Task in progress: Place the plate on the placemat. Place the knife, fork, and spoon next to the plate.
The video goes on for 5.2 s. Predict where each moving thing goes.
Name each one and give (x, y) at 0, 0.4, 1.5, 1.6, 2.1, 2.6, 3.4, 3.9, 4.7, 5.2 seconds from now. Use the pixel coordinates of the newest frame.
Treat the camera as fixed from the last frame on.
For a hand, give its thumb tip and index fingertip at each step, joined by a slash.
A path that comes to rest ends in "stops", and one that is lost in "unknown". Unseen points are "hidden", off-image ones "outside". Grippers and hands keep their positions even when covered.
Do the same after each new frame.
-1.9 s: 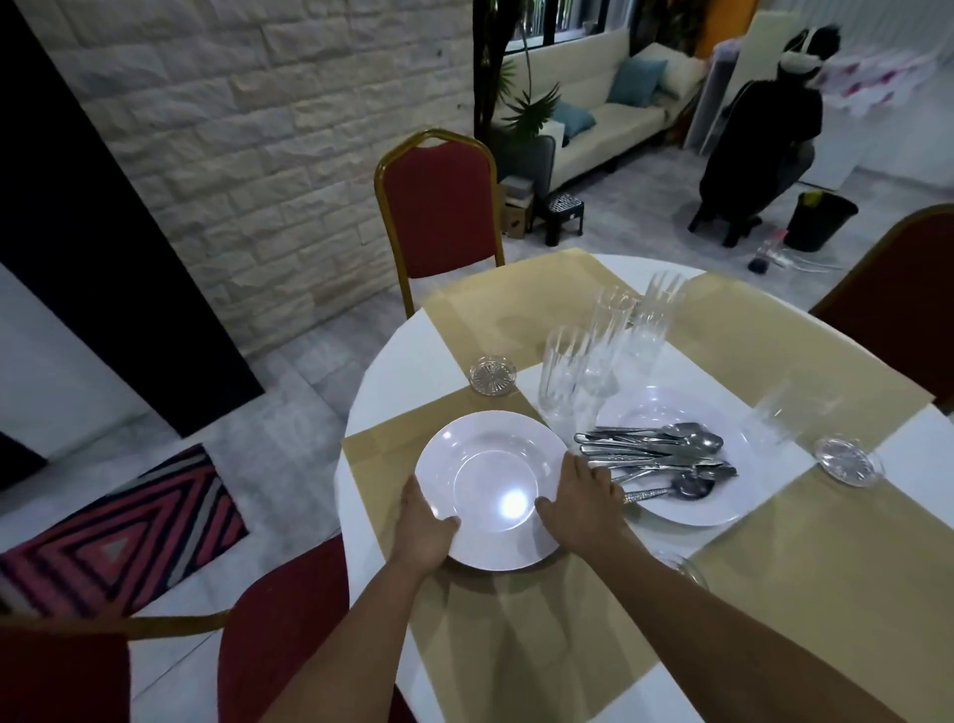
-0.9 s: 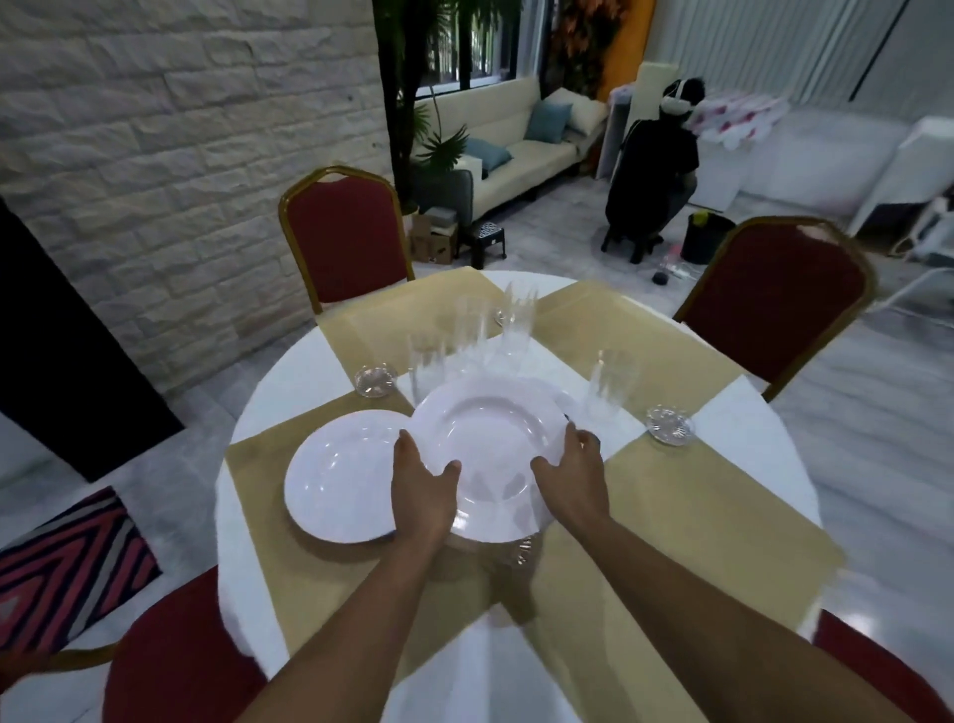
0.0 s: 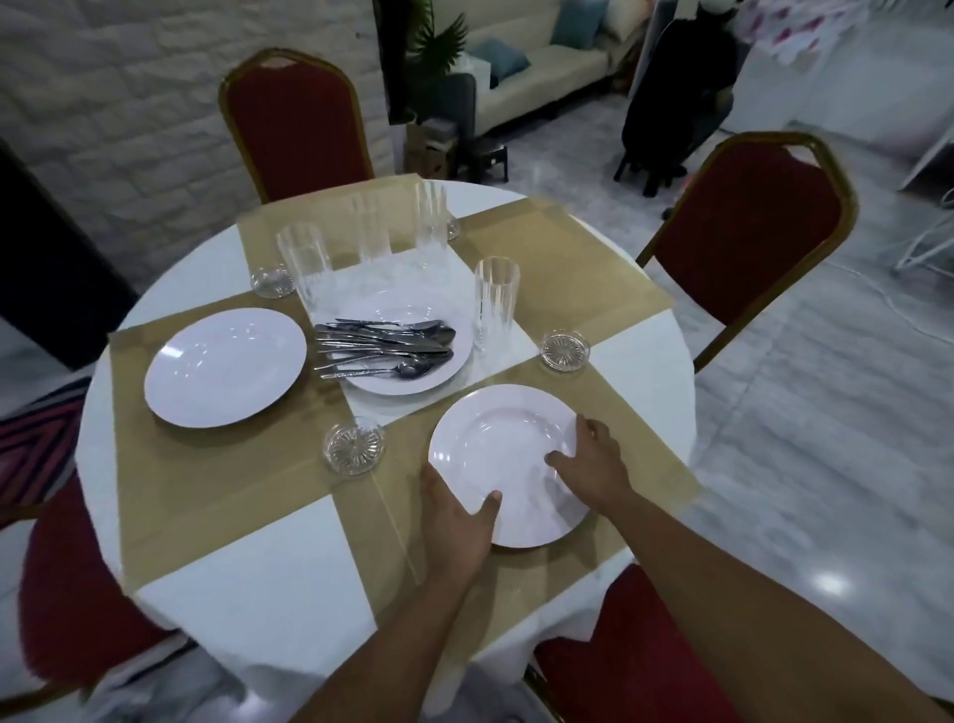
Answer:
white deep plate: (510, 464) (502, 462) (564, 443) (565, 442) (569, 443) stops
left hand: (498, 489)/(431, 457) (462, 484)/(400, 456) (536, 458)/(471, 431) (541, 458)/(473, 432) (487, 446)/(442, 415) (334, 396)/(340, 383) (355, 320)/(364, 325) (366, 316)/(369, 324) (355, 312)/(365, 315) (366, 315)/(360, 318)
right hand: (549, 451)/(580, 415) (534, 453)/(573, 408) (597, 423)/(626, 392) (598, 425)/(627, 393) (610, 420)/(630, 395) (503, 413)/(496, 415) (363, 343)/(361, 363) (377, 347)/(367, 362) (402, 353)/(400, 357) (404, 361)/(391, 359)

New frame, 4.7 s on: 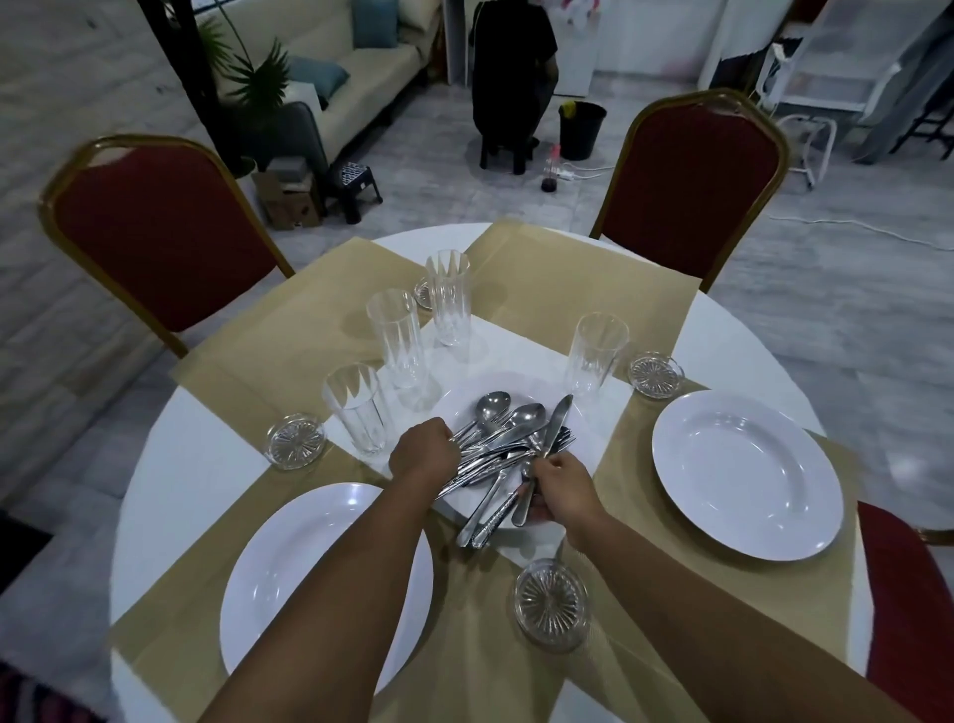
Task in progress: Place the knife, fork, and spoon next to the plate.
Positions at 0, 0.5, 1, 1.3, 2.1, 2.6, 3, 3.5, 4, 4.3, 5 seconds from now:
silver table knife: (541, 459) (534, 461) (529, 467) (541, 480) (653, 557) (655, 572) (656, 573) (653, 565) (667, 544) (665, 545) (661, 551)
silver fork: hidden (461, 433) (460, 461) (505, 502) (650, 627) (716, 652) (723, 653) (712, 650) stops
silver spoon: (465, 432) (459, 431) (456, 457) (498, 498) (635, 628) (703, 657) (713, 661) (702, 658) stops
left hand: (443, 441)/(446, 436) (455, 438)/(444, 442) (466, 461)/(461, 471) (526, 503)/(505, 511) (660, 630)/(659, 645) (719, 647)/(728, 662) (726, 649)/(746, 670) (721, 654)/(723, 664) (721, 651)/(725, 666) (720, 651)/(718, 667) (716, 649)/(714, 665)
right hand: (534, 466)/(532, 471) (538, 473)/(527, 479) (542, 494)/(531, 501) (568, 516)/(573, 522) (718, 605)/(713, 612) (743, 602)/(727, 602) (746, 613)/(742, 610) (769, 604)/(723, 584) (779, 589)/(734, 564) (779, 590)/(732, 563) (775, 596)/(728, 567)

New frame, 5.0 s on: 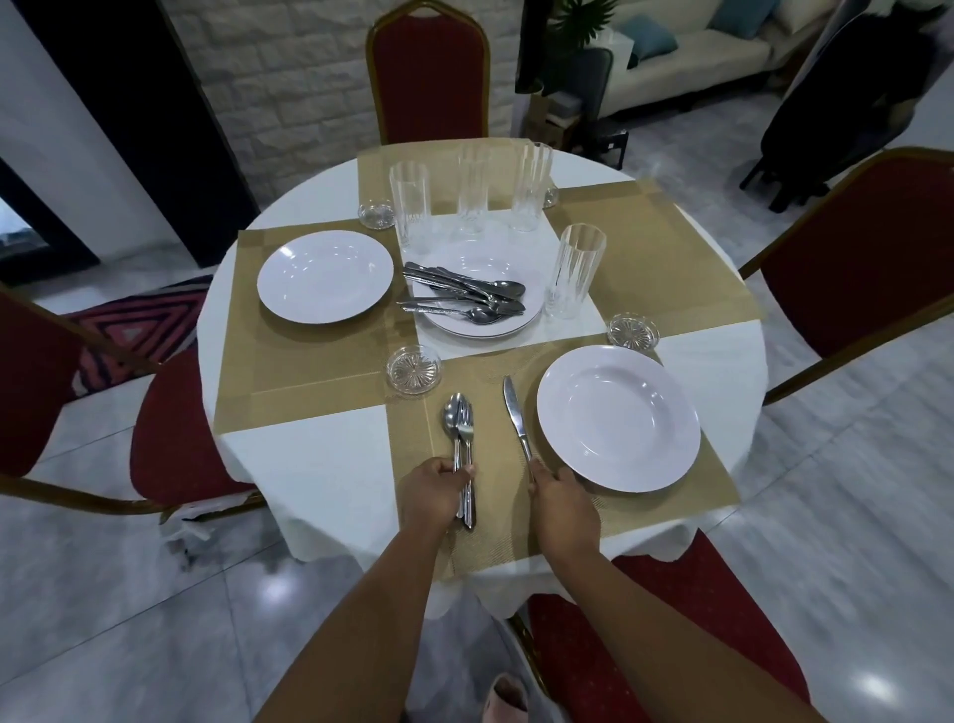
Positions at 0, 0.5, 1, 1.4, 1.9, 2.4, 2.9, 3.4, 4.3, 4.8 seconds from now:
silver fork: (468, 462) (463, 457) (468, 453) (465, 443) (484, 436) (485, 440) (492, 451) stops
silver spoon: (458, 456) (452, 454) (456, 449) (446, 439) (452, 439) (453, 447) (473, 452) stops
right hand: (544, 485)/(536, 450) (550, 492)/(542, 473) (482, 499)/(477, 505) (480, 494)/(469, 493) (498, 475)/(490, 479) (496, 467)/(492, 464) (507, 479)/(499, 474) stops

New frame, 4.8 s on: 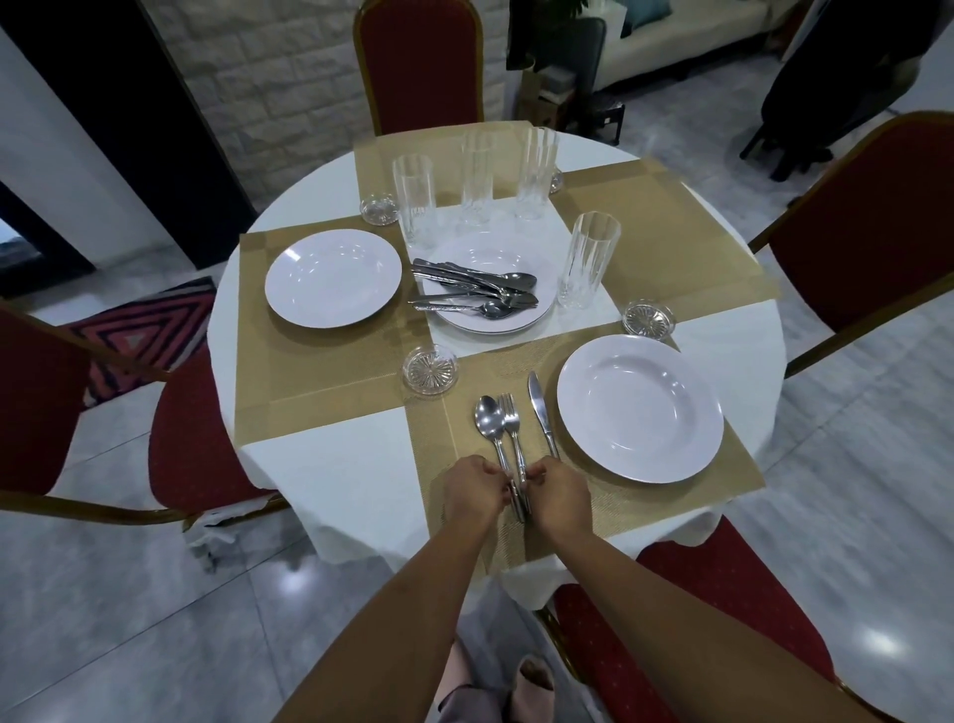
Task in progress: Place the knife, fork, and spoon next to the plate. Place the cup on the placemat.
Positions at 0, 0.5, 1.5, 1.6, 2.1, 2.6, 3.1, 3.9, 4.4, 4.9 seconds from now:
tall clear drinking glass: (587, 261) (587, 261) (586, 258) (586, 259) (585, 270) (602, 271) (641, 288) (683, 283) (674, 287) (671, 289)
left hand: (502, 472)/(505, 479) (462, 448)/(463, 439) (470, 448)/(450, 411) (470, 445)/(450, 411) (469, 444)/(449, 406) (468, 445)/(448, 407) (474, 448)/(445, 417) stops
right hand: (535, 480)/(528, 473) (530, 435)/(528, 436) (565, 279)/(606, 273) (564, 274)/(606, 268) (567, 284)/(604, 274) (576, 284)/(616, 273) (618, 304)/(655, 290) (664, 296)/(695, 276) (656, 303)/(686, 281) (654, 300)/(694, 281)

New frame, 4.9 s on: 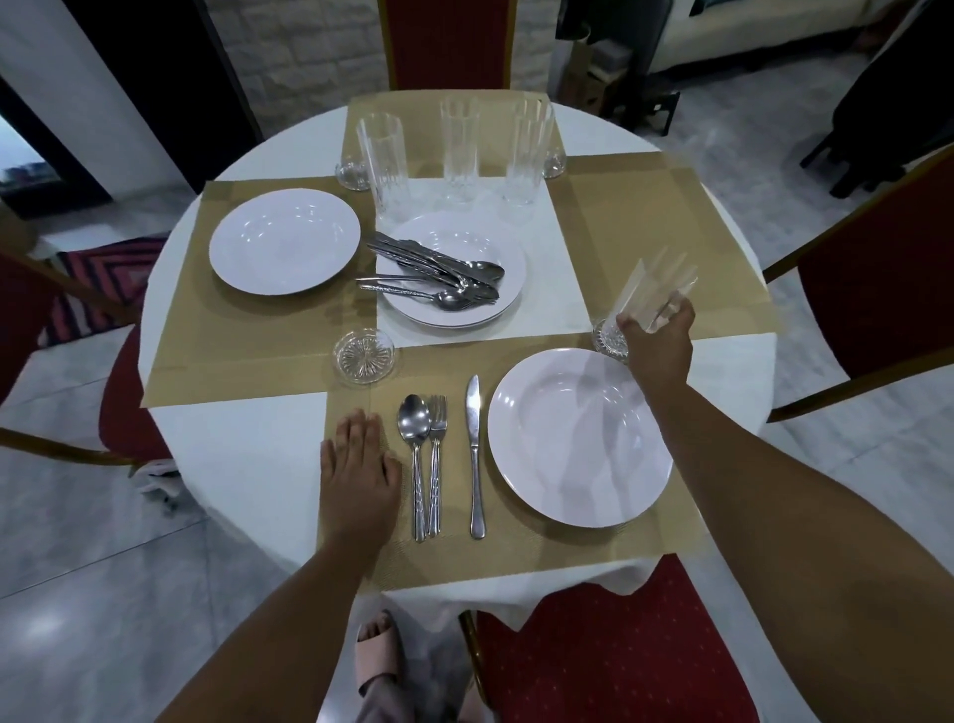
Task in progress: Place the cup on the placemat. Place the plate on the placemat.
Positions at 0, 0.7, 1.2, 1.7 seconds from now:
left hand: (387, 454)/(369, 417) (327, 447)/(301, 414) (182, 405)/(166, 382) (140, 323)/(132, 299)
right hand: (622, 316)/(676, 299) (455, 425)/(468, 389) (302, 410)/(333, 385) (244, 317)/(298, 305)

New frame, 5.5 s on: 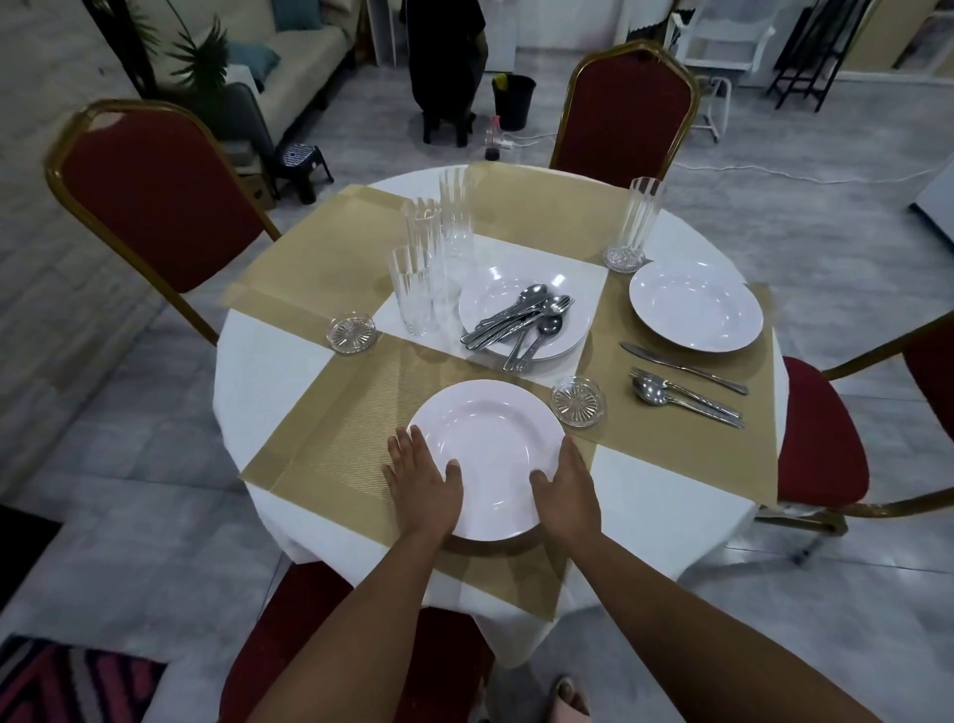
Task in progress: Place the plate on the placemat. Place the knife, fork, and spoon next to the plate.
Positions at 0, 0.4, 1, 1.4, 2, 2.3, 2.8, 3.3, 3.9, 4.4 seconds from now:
silver table knife: hidden hidden hidden hidden hidden hidden hidden (537, 313) (558, 320) (570, 326)
silver fork: hidden hidden hidden hidden hidden hidden (496, 319) (501, 319) (515, 315) (521, 323)
left hand: (446, 459)/(405, 426) (449, 459)/(406, 428) (439, 431)/(403, 399) (459, 383)/(437, 356) (491, 321)/(489, 314) (492, 320)/(492, 316) (486, 318)/(485, 323) (483, 322)/(484, 326) (500, 315)/(502, 314) (519, 317)/(522, 316)
right hand: (537, 466)/(565, 435) (535, 462)/(566, 436) (558, 436)/(571, 419) (573, 387)/(577, 375) (540, 330)/(534, 342) (517, 311)/(513, 319) (511, 314)/(519, 323) (529, 313)/(527, 326) (560, 319)/(554, 323) (571, 322)/(566, 326)

